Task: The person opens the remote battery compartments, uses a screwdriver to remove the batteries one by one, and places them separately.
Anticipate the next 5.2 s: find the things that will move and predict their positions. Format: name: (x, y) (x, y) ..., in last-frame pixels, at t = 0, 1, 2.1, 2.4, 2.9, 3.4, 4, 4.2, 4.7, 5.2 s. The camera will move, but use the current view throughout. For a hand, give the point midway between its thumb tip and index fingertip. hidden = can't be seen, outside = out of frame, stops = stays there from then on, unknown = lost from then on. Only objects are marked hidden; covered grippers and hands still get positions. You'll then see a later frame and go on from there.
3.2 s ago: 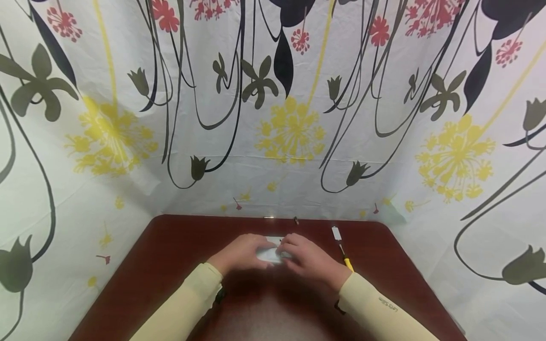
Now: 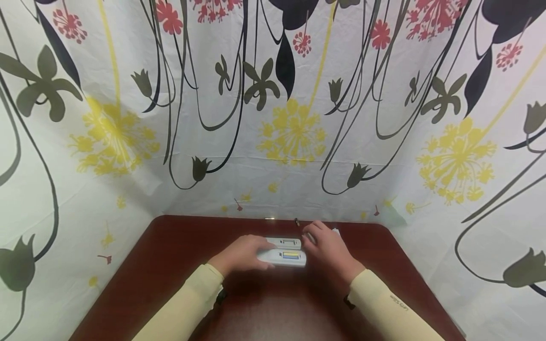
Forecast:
small white battery cover: (311, 238) (334, 231) hidden hidden hidden hidden hidden hidden hidden (347, 237)
right hand: (308, 237) (334, 230) (351, 226) (351, 228) (351, 233) (348, 235) (349, 234) (348, 232) (329, 232) (306, 246)

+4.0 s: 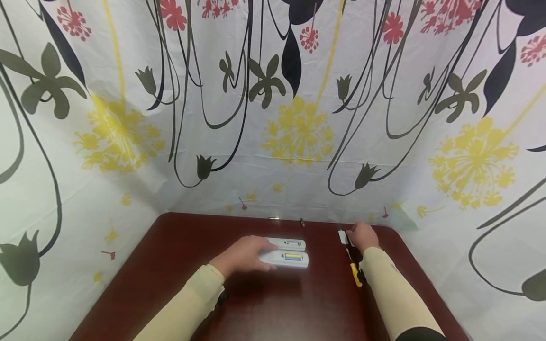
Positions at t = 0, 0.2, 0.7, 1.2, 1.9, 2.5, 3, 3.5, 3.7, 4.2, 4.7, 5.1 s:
right hand: (356, 236) (355, 234) (335, 234) (310, 248) (294, 265) (295, 269) stops

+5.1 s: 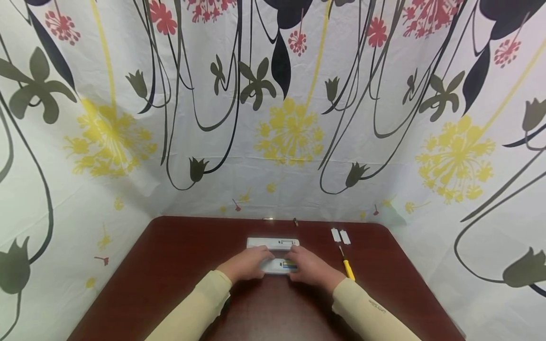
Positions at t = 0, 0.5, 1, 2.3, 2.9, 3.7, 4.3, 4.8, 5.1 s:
right hand: (290, 269) (290, 268) (291, 269) (290, 266) (319, 250) (345, 255) (349, 260) stops

